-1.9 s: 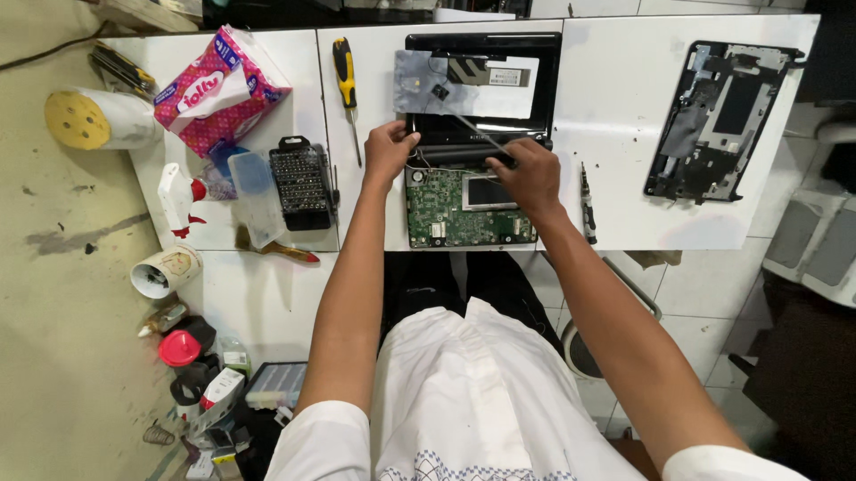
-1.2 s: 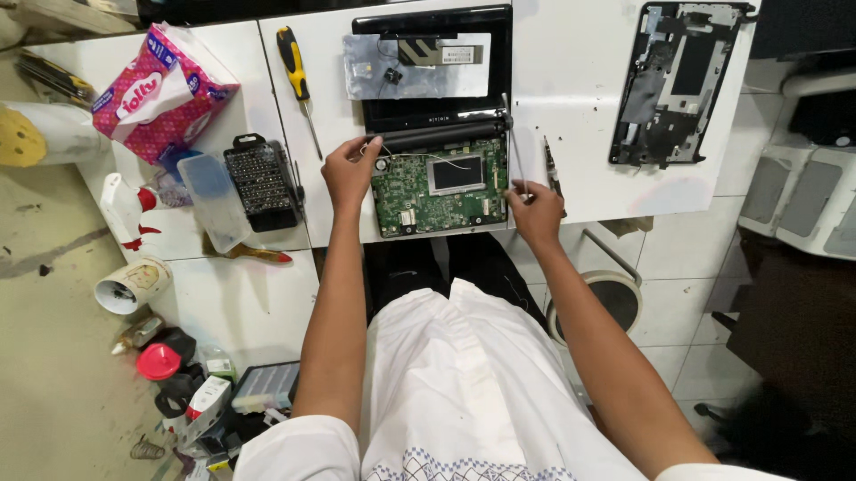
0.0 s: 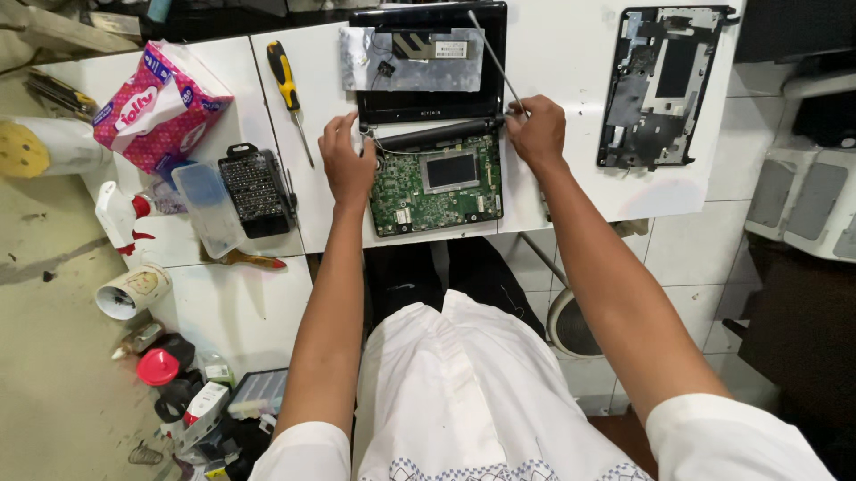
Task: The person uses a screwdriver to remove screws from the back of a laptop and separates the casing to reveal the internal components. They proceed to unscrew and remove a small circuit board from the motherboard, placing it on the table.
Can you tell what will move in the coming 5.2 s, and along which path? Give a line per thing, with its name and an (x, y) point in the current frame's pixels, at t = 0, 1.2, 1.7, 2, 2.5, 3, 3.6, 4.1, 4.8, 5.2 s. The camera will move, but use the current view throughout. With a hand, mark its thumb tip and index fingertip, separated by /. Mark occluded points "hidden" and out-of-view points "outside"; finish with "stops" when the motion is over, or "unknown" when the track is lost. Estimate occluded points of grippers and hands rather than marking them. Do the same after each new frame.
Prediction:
long green-handled screwdriver: (506, 77) (527, 182) (520, 188) (537, 170) (517, 169) (512, 163) stops
left hand: (366, 140)/(356, 112) (407, 228)/(402, 207) (443, 256)/(445, 224) (440, 262)/(439, 222) (430, 252)/(431, 215) (404, 233)/(388, 182) (403, 231)/(373, 180) (400, 230)/(372, 178) (400, 232)/(377, 179) (401, 230)/(378, 182)
right hand: (510, 118)/(510, 105) (531, 217)/(526, 212) (519, 219)/(521, 209) (534, 203)/(536, 192) (518, 202)/(519, 190) stops

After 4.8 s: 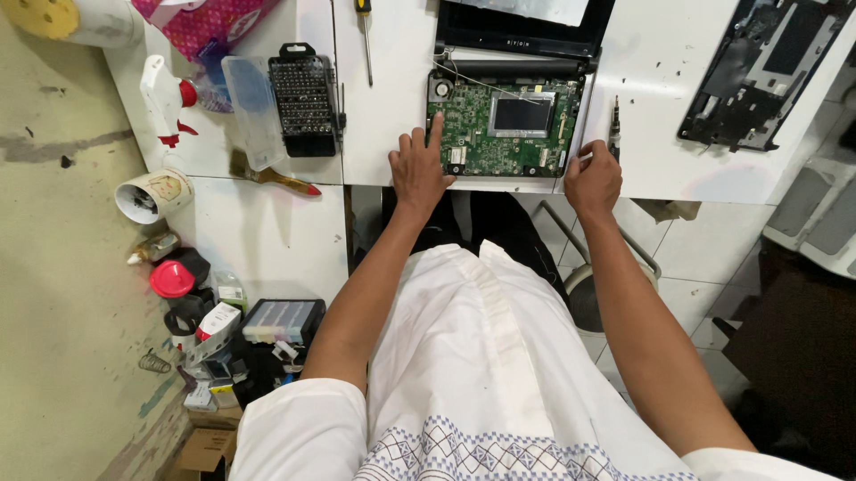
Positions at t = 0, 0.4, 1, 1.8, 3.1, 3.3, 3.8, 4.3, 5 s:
long green-handled screwdriver: (584, 120) (583, 124) (604, 135) (584, 167) (578, 164) (577, 166) (583, 151) (588, 162) (588, 162)
black laptop with exposed motherboard: (514, 68) (514, 68) (514, 68) (514, 68) (516, 72) (510, 77) (515, 77) (506, 104) (501, 115)
left hand: (449, 178)/(439, 115) (450, 177)/(439, 120) (451, 198)/(457, 150) (453, 208)/(479, 172) outside outside (523, 8)/outside (502, 106)/(502, 88) (491, 122)/(489, 119)
right hand: (575, 160)/(581, 155) (575, 162)/(582, 156) (600, 180)/(599, 173) (586, 203)/(585, 196) (576, 191)/(578, 183) (577, 193)/(577, 186) (586, 175)/(589, 177) (624, 139)/(627, 132) outside

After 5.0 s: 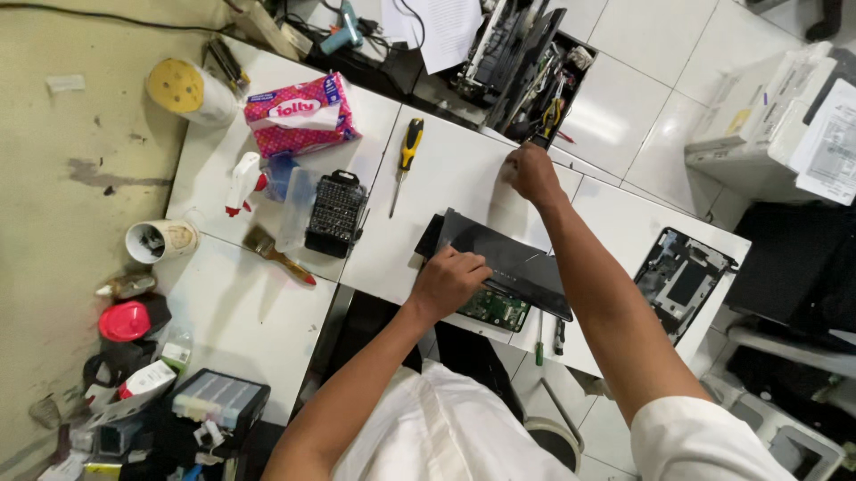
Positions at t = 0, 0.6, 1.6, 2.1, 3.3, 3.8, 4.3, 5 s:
black laptop with exposed motherboard: (492, 270) (490, 270) (478, 271) (475, 270) (507, 254) (506, 239) (514, 232) (512, 232)
laptop keyboard with silver backing: (617, 215) (617, 215) (617, 215) (617, 215) (617, 215) (617, 215) (569, 261) (598, 190)
bunch of tiny black screws: (519, 166) (510, 167) (402, 166) (386, 172) (439, 180) stops
left hand: (485, 273)/(485, 271) (494, 281)/(498, 266) (491, 264)/(485, 284) (491, 257)/(476, 285) (534, 182)/(529, 171) (532, 169)/(539, 145) (444, 269)/(484, 229) (528, 166)/(536, 146)
right hand: (508, 174)/(505, 162) (514, 174)/(508, 170) (421, 170)/(420, 173) (399, 173)/(400, 178) (612, 336)/(615, 328) (536, 351)/(542, 348) (548, 346)/(554, 342) (543, 356)/(546, 355)

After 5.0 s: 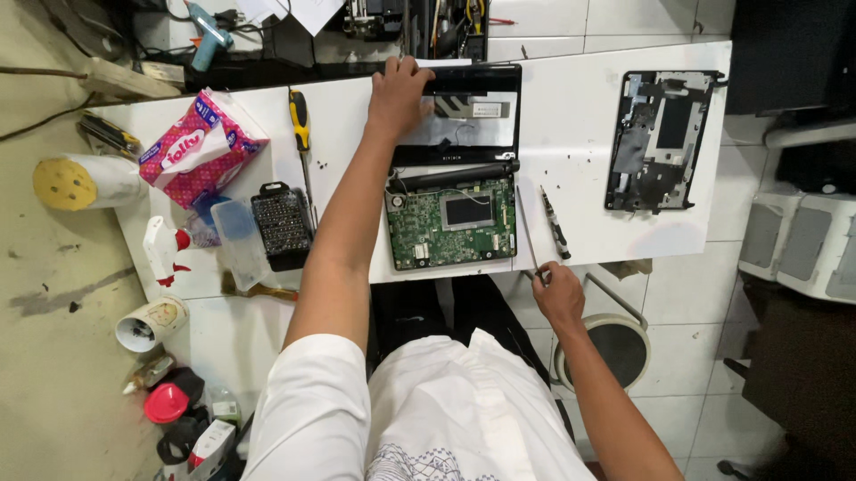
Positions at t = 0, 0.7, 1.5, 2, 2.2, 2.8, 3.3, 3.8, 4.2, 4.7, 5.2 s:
long green-handled screwdriver: (530, 240) (530, 239) (532, 233) (524, 237) (523, 235) (520, 236) (522, 239) (519, 239) (516, 231) (520, 231) (520, 224)
black laptop with exposed motherboard: (451, 175) (453, 180) (449, 208) (450, 208) (453, 196) (453, 187) (447, 174) stops
laptop keyboard with silver backing: (452, 119) (467, 152) hidden hidden hidden (471, 166) (455, 118) (447, 119) (452, 157) stops
left hand: (431, 101)/(430, 76) (426, 155)/(431, 124) (422, 224)/(441, 204) (427, 216)/(442, 190) (431, 179)/(438, 169) (423, 158)/(427, 145) (425, 119)/(432, 64) (421, 125)/(418, 94) (397, 162)/(376, 135) (399, 252)/(388, 233) (394, 252)/(383, 229)
right hand: (536, 278)/(540, 275) (532, 278)/(538, 273) (522, 273)/(534, 266) (525, 276)/(532, 268) (525, 276)/(532, 268) (527, 271)/(530, 270) (531, 271)/(533, 271) (528, 268)/(532, 268) (522, 254)/(518, 252) (523, 256)/(517, 253) (506, 258)/(512, 242)

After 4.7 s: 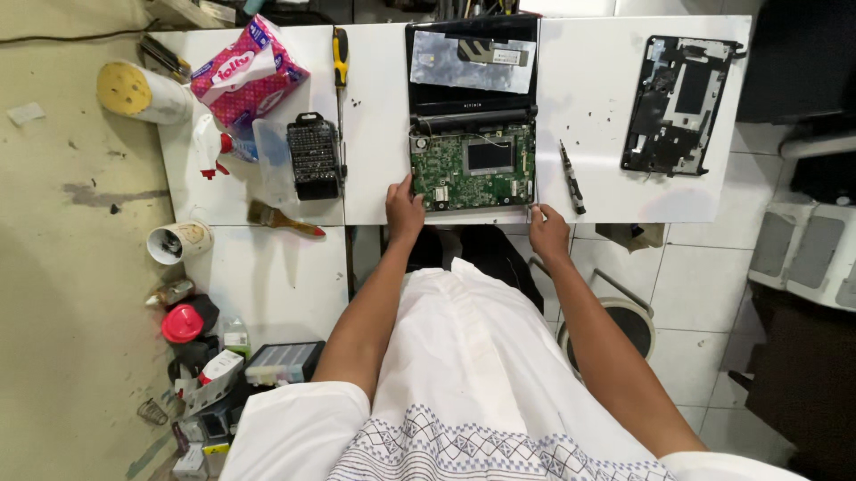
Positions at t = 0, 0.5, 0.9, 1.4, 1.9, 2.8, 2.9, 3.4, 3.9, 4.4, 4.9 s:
long green-handled screwdriver: (536, 187) (538, 180) (534, 193) (572, 194) (570, 208) (574, 224) (574, 227) (566, 219) (562, 212) (539, 219) (480, 227)
left hand: (419, 194)/(409, 175) (414, 193)/(405, 169) (425, 214)/(408, 181) (462, 219)/(469, 195) (492, 210)/(494, 181) (495, 215)/(498, 171) (493, 219)/(499, 173) (491, 222)/(501, 176) (483, 207)/(492, 182) (420, 194)/(412, 179) (414, 213)/(414, 205)
right hand: (538, 207)/(533, 206) (522, 207)/(529, 194) (536, 233)/(538, 209) (586, 218)/(579, 207) (586, 232)/(580, 221) (590, 246)/(584, 236) (587, 249)/(581, 238) (578, 246)/(577, 234) (573, 239)/(573, 227) (556, 240)/(552, 231) (503, 245)/(496, 239)

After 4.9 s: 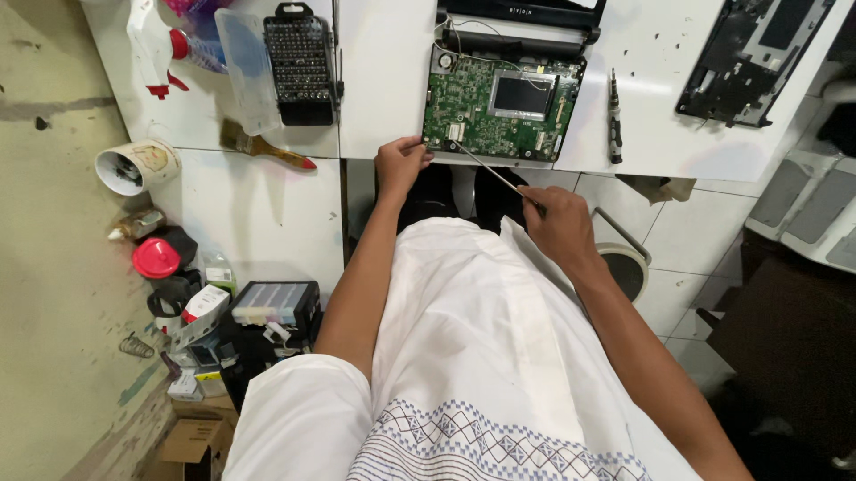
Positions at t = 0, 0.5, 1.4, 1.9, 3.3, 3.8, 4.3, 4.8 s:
long green-handled screwdriver: (503, 179) (514, 183) (508, 189) (576, 143) (598, 53) stops
left hand: (423, 150)/(423, 139) (422, 148)/(421, 139) (450, 148)/(451, 120) (449, 152)/(444, 137) stops
right hand: (527, 202)/(519, 193) (542, 204)/(532, 195) (529, 204)/(519, 193) (584, 185)/(580, 166) (621, 87)/(634, 74) (677, 51)/(679, 48) (605, 59)/(618, 56) (641, 50)/(641, 43)

